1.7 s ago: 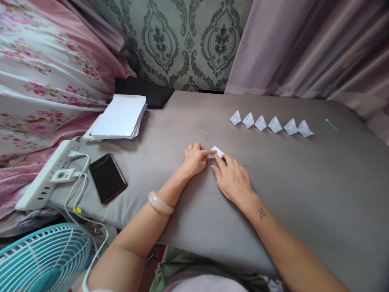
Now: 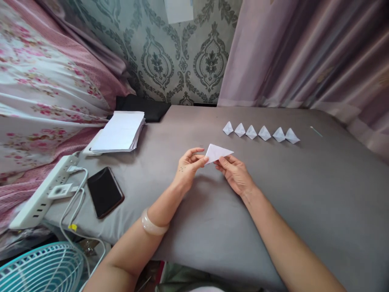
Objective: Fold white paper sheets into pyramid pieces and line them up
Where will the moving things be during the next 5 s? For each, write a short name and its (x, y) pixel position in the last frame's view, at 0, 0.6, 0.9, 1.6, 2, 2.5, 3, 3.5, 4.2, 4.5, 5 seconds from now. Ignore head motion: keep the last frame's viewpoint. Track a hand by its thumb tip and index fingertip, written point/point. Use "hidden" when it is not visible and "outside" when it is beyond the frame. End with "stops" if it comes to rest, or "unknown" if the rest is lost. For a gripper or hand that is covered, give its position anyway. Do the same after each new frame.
white folded paper: (216, 153) (216, 166) (218, 168) (214, 157) (212, 155) (220, 158) (217, 169) (214, 159) (213, 167) (210, 166) (212, 159)
left hand: (209, 158)/(203, 151) (215, 165)/(212, 163) (215, 167)/(212, 168) (209, 159)/(209, 161) (210, 159)/(210, 160) (215, 162)/(215, 164) (215, 166)/(218, 167) (214, 164)/(207, 161) (215, 166)/(215, 162) (209, 157)/(209, 159) (208, 157)/(205, 161)
right hand: (220, 157)/(218, 155) (219, 161)/(216, 162) (227, 154)/(224, 157) (222, 158)/(220, 155) (222, 161)/(216, 156) (220, 158)/(218, 162) (220, 166)/(215, 173) (219, 163)/(220, 163) (216, 166)/(211, 163) (216, 162)/(212, 162) (222, 154)/(214, 161)

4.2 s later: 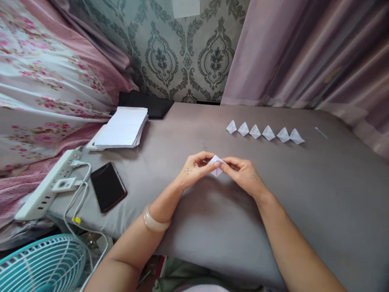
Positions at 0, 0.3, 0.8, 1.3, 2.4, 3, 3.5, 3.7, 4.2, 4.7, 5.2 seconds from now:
white folded paper: (216, 165) (213, 164) (216, 157) (222, 164) (217, 162) (215, 167) stops
left hand: (219, 164)/(219, 161) (213, 155)/(212, 157) (211, 155)/(208, 159) (221, 167)/(217, 168) (220, 166)/(215, 168) (211, 164)/(209, 167) (212, 173)/(212, 170) (211, 168)/(211, 170) (207, 165)/(208, 167) (207, 165)/(206, 167) (206, 165)/(202, 165)
right hand: (220, 164)/(215, 161) (220, 160)/(215, 160) (226, 153)/(217, 159) (225, 157)/(222, 163) (221, 160)/(220, 163) (219, 164)/(221, 163) (225, 172)/(214, 169) (221, 173)/(215, 169) (221, 165)/(220, 168) (220, 164)/(223, 169) (220, 164)/(224, 168)

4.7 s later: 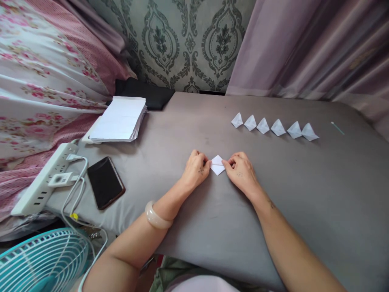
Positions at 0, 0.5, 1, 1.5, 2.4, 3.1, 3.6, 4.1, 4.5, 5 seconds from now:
white folded paper: (218, 165) (217, 166) (219, 165) (216, 166) (217, 164) (219, 153) (220, 159) (218, 162) stops
left hand: (209, 162)/(208, 164) (209, 162)/(204, 162) (209, 161)/(217, 159) (209, 162)/(215, 158) (211, 162)/(209, 163) (222, 159)/(218, 156) (216, 158)/(218, 159) (214, 164)/(216, 166) (211, 162)/(211, 163) (209, 160)/(208, 162)
right hand: (224, 161)/(227, 166) (224, 161)/(228, 166) (229, 163)/(232, 164) (227, 169)/(216, 161) (219, 161)/(219, 157) (222, 159)/(223, 159) (227, 161)/(222, 158) (224, 166)/(219, 165) (225, 162)/(223, 163) (224, 161)/(226, 164)

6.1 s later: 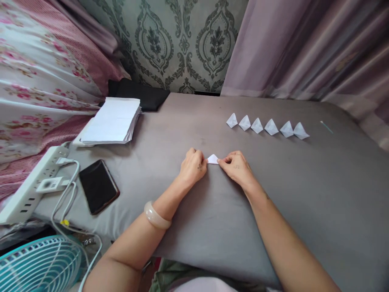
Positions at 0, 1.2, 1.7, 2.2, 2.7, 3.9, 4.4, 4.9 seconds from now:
left hand: (205, 160)/(205, 160) (205, 160)/(214, 160) (201, 158)/(209, 156) (195, 161)/(201, 160) (206, 161)/(207, 162) (209, 165)/(209, 159) (213, 155)/(209, 156) (216, 160)/(215, 159)
right hand: (219, 160)/(222, 165) (229, 172)/(221, 166) (217, 173)/(211, 164) (208, 173)/(205, 161) (213, 173)/(209, 162) (216, 165)/(215, 163) (218, 159)/(216, 156) (219, 159)/(218, 161)

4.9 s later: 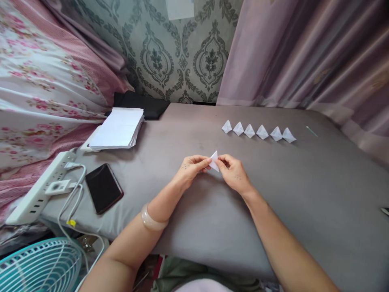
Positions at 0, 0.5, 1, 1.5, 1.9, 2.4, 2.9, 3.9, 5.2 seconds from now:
white folded paper: (214, 161) (209, 155) (213, 156) (214, 164) (217, 173) (216, 170) (214, 161) (214, 163) (213, 166)
left hand: (212, 160)/(211, 160) (208, 155)/(208, 157) (212, 158)/(213, 156) (214, 160)/(214, 168) (215, 171)/(211, 174) (217, 173)/(212, 170) (214, 163)/(211, 153) (218, 168)/(215, 166) (213, 165)/(209, 168)
right hand: (215, 160)/(214, 162) (215, 162)/(210, 154) (213, 160)/(214, 159) (216, 164)/(211, 165) (221, 173)/(217, 178) (216, 171)/(218, 171) (213, 165)/(214, 157) (216, 164)/(216, 163) (213, 164)/(215, 170)

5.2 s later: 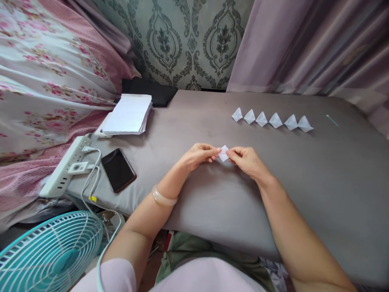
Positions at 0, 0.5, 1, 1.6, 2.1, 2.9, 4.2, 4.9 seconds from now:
left hand: (224, 152)/(219, 155) (224, 149)/(220, 155) (218, 157)/(222, 156) stops
right hand: (224, 151)/(224, 157) (226, 146)/(225, 151) (223, 151)/(221, 147) (229, 162)/(219, 159) (223, 156)/(221, 157) (226, 154)/(225, 156) (228, 157)/(219, 156) (223, 155)/(220, 148)

